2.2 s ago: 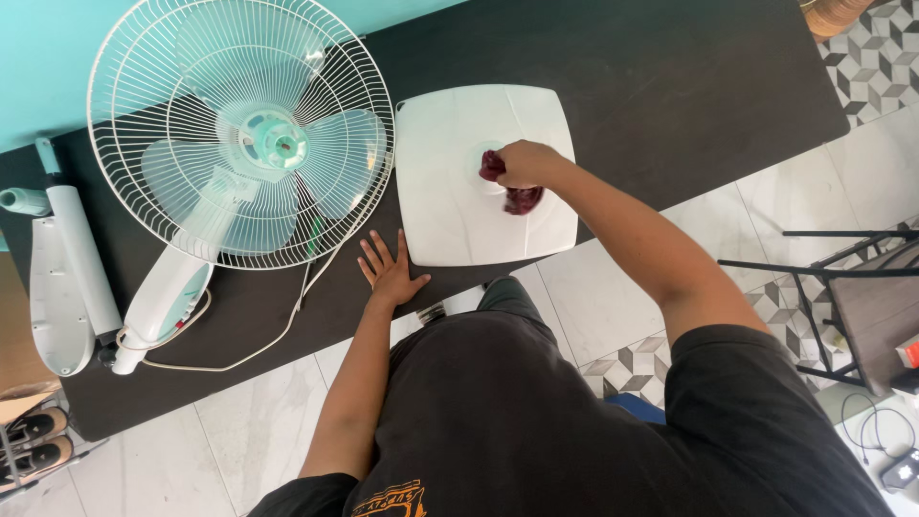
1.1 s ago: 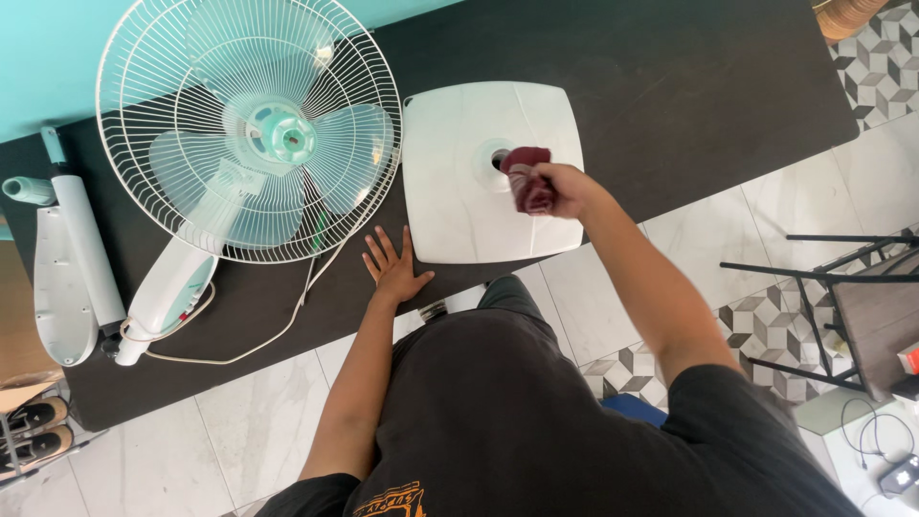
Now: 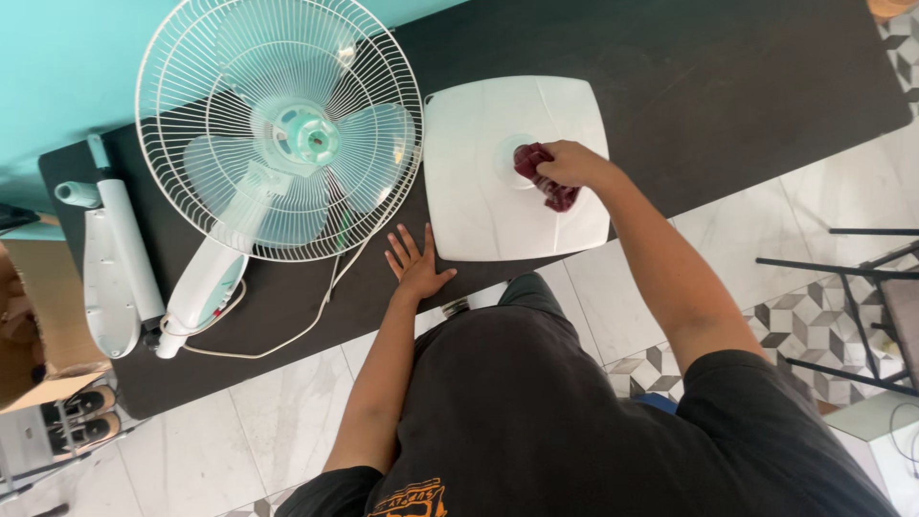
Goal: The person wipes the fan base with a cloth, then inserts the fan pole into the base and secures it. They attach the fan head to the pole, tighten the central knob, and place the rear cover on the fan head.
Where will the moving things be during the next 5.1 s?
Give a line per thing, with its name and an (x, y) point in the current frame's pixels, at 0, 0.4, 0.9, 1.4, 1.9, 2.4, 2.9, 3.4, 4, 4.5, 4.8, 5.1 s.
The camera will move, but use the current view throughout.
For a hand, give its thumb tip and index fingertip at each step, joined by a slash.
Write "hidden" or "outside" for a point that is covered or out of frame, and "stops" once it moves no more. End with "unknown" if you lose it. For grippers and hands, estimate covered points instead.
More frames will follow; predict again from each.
dark red patterned cloth: (544, 177) (546, 160) (557, 167) (521, 102) (545, 91) (573, 160) (538, 151) (541, 155) (574, 166) (480, 234) (544, 168) (587, 116)
left hand: (456, 273)/(425, 225) (454, 273)/(425, 224) (455, 271)/(425, 223) (455, 271)/(427, 222) (456, 271)/(426, 223) (455, 269)/(425, 222) (455, 270)/(426, 222) (455, 266)/(424, 219) (459, 273)/(429, 226) (437, 271)/(408, 223) (426, 275)/(396, 227) (394, 245)/(387, 234)
right hand: (544, 169)/(539, 168) (549, 145)/(535, 156) (550, 157)/(542, 168) (541, 145)/(540, 146) (546, 146)/(527, 149) (536, 171)/(535, 153) (537, 143)/(528, 148) (556, 144)/(530, 145) (580, 185)/(585, 161) (497, 257)/(485, 228) (538, 201)/(539, 173) (572, 146)/(583, 127)

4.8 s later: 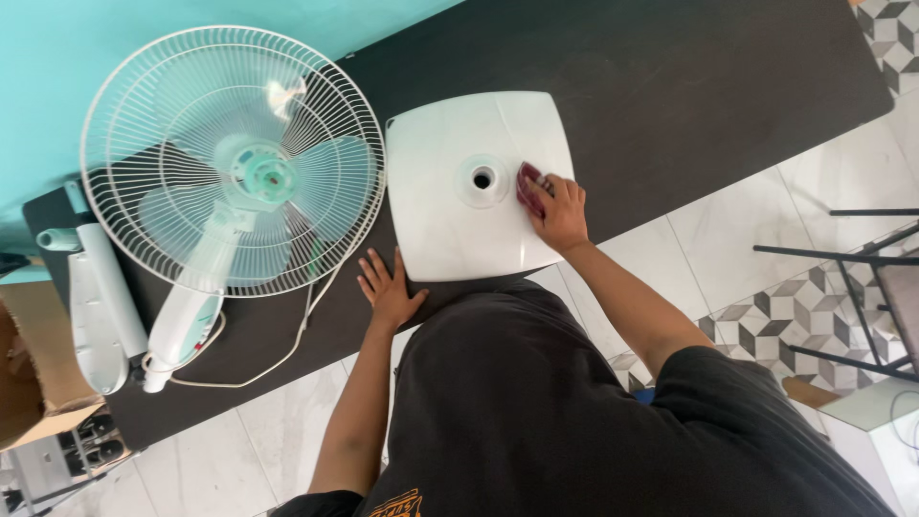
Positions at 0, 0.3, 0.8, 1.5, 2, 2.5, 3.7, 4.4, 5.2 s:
dark red patterned cloth: (530, 188) (579, 123) (590, 115) (581, 208) (616, 200) (613, 226) stops
square white fan base with black underside: (478, 185) (478, 185) (478, 185) (478, 185) (477, 196) (491, 206) (473, 123) (499, 94) (488, 189)
left hand: (428, 294)/(394, 250) (393, 268)/(386, 258) (404, 255)/(388, 244) (423, 253)/(391, 234) (419, 255)/(391, 237) (426, 265)/(409, 254) (380, 174)/(352, 152) (413, 163)/(377, 137) (411, 194)/(398, 190)
right hand: (533, 212)/(530, 184) (563, 152)/(572, 132) (577, 146)/(577, 120) (575, 217)/(565, 206) (569, 218)/(587, 190) (576, 229)/(594, 214) (577, 108)/(583, 48) (565, 109)/(576, 81) (572, 148)/(580, 167)

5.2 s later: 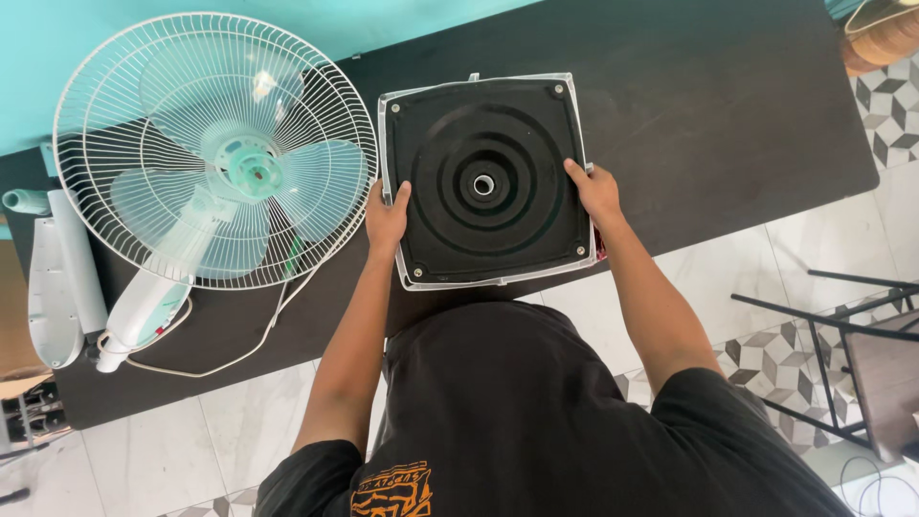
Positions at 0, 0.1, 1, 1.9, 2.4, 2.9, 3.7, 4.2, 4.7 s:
dark red patterned cloth: (600, 250) (600, 250) (587, 220) (375, 143) (342, 227) (321, 189) (349, 278) (266, 164) (327, 201)
square white fan base with black underside: (485, 182) (484, 185) (472, 180) (462, 179) (466, 182) (468, 185) (477, 190) (483, 190) (475, 187)
left hand: (406, 185)/(393, 180) (405, 188)/(389, 183) (396, 199)/(373, 185) (389, 218)/(377, 205) (392, 219)/(381, 207) (395, 219)/(381, 206) (366, 221)/(383, 210) (384, 213)/(380, 199) (379, 213)/(380, 205)
right hand: (568, 163)/(574, 182) (565, 163)/(571, 180) (573, 230)/(578, 214) (479, 153)/(474, 132) (439, 231)/(420, 226) (432, 195)/(410, 178) (438, 280)/(418, 279) (439, 172)/(416, 152) (411, 210)/(394, 199)

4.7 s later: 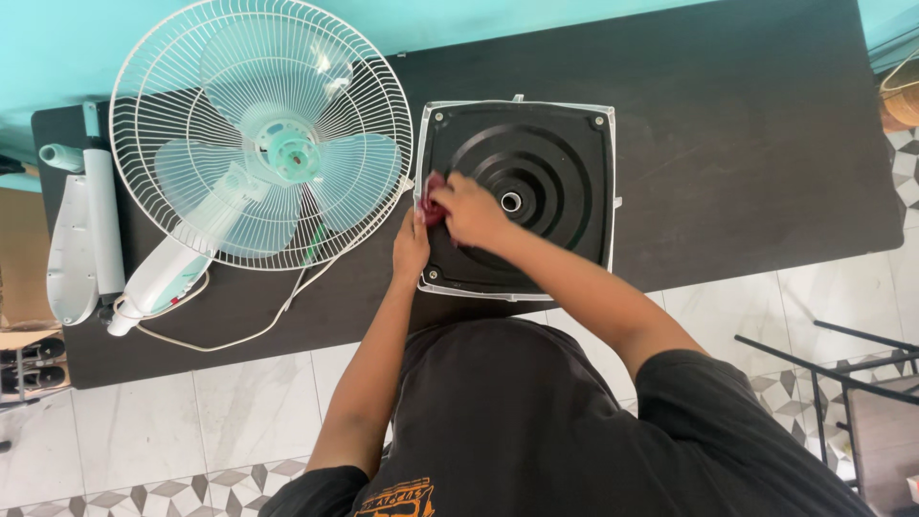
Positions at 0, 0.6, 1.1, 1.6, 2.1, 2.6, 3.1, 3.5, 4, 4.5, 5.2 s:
dark red patterned cloth: (434, 200) (466, 133) (466, 260) (523, 243) (468, 248) (558, 218) (516, 237) (539, 226) (574, 189) (536, 239) (448, 117)
left hand: (418, 212)/(418, 205) (421, 211)/(420, 204) (429, 220)/(419, 207) (440, 231)/(427, 217) (441, 231)/(429, 220) (439, 231)/(427, 219) (440, 228)/(429, 217) (439, 229)/(429, 218) (460, 225)/(417, 180) (464, 226)/(424, 173) (467, 230)/(425, 175)
right hand: (453, 214)/(438, 202) (481, 151)/(470, 134) (482, 269)/(460, 258) (537, 254)/(527, 238) (483, 271)/(478, 251) (564, 232)/(563, 217) (530, 253)/(522, 237) (547, 248)/(545, 227) (580, 214)/(577, 190) (552, 256)/(541, 233) (461, 130)/(450, 112)

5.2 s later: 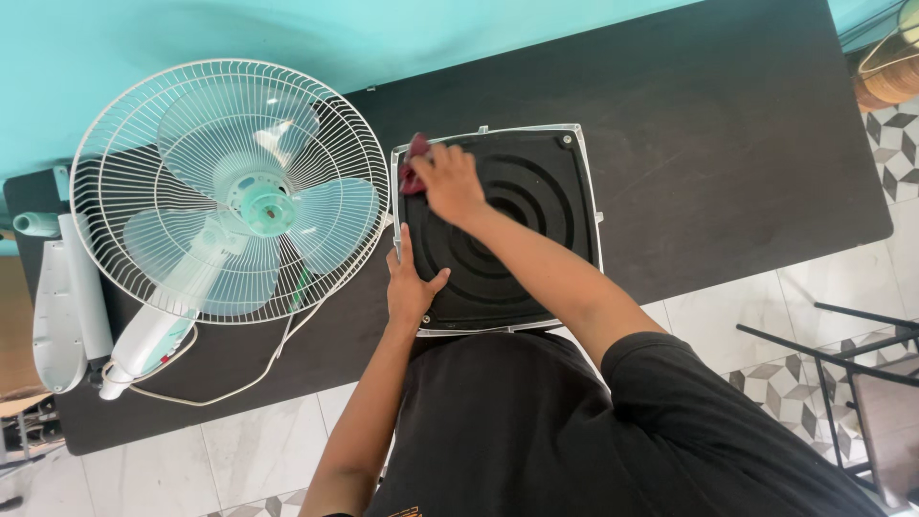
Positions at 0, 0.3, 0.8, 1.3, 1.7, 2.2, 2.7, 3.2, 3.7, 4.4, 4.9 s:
dark red patterned cloth: (415, 165) (457, 160) (476, 176) (496, 297) (547, 204) (430, 234) (511, 205) (471, 283) (457, 204) (524, 292) (490, 195)
left hand: (449, 274)/(399, 225) (448, 274)/(399, 224) (447, 278)/(398, 228) (456, 296)/(394, 231) (460, 301)/(401, 233) (458, 299)/(396, 234) (453, 296)/(392, 230) (452, 293)/(391, 230) (450, 296)/(390, 231) (454, 294)/(390, 230) (468, 295)/(402, 233)
right hand: (431, 176)/(417, 160) (475, 175)/(460, 160) (484, 196)/(480, 177) (514, 305)/(499, 301) (553, 212)/(549, 202) (446, 247)/(430, 233) (527, 219)/(512, 205) (472, 278)/(468, 263) (457, 195)/(459, 190) (516, 300)/(502, 290) (507, 203)/(490, 196)

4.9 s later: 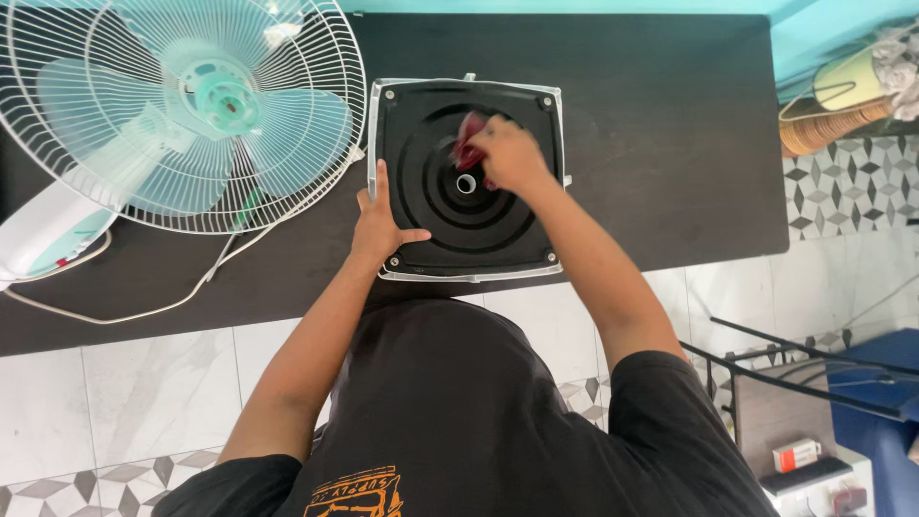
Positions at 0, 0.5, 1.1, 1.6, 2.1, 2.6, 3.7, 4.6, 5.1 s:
dark red patterned cloth: (471, 144) (483, 217) (457, 174) (483, 170) (469, 226) (437, 147) (466, 118) (528, 131) (440, 119)
left hand: (428, 240)/(374, 161) (432, 240)/(376, 159) (427, 236)/(371, 154) (421, 234)/(367, 155) (422, 235)/(369, 154) (421, 234)/(367, 153) (419, 222)/(367, 153) stops
right hand: (486, 155)/(470, 144) (479, 204)/(483, 202) (456, 155)/(447, 159) (491, 176)/(492, 153) (475, 226)/(450, 214) (447, 151)/(442, 146) (479, 98)/(468, 99) (491, 124)/(495, 118) (451, 132)/(446, 123)

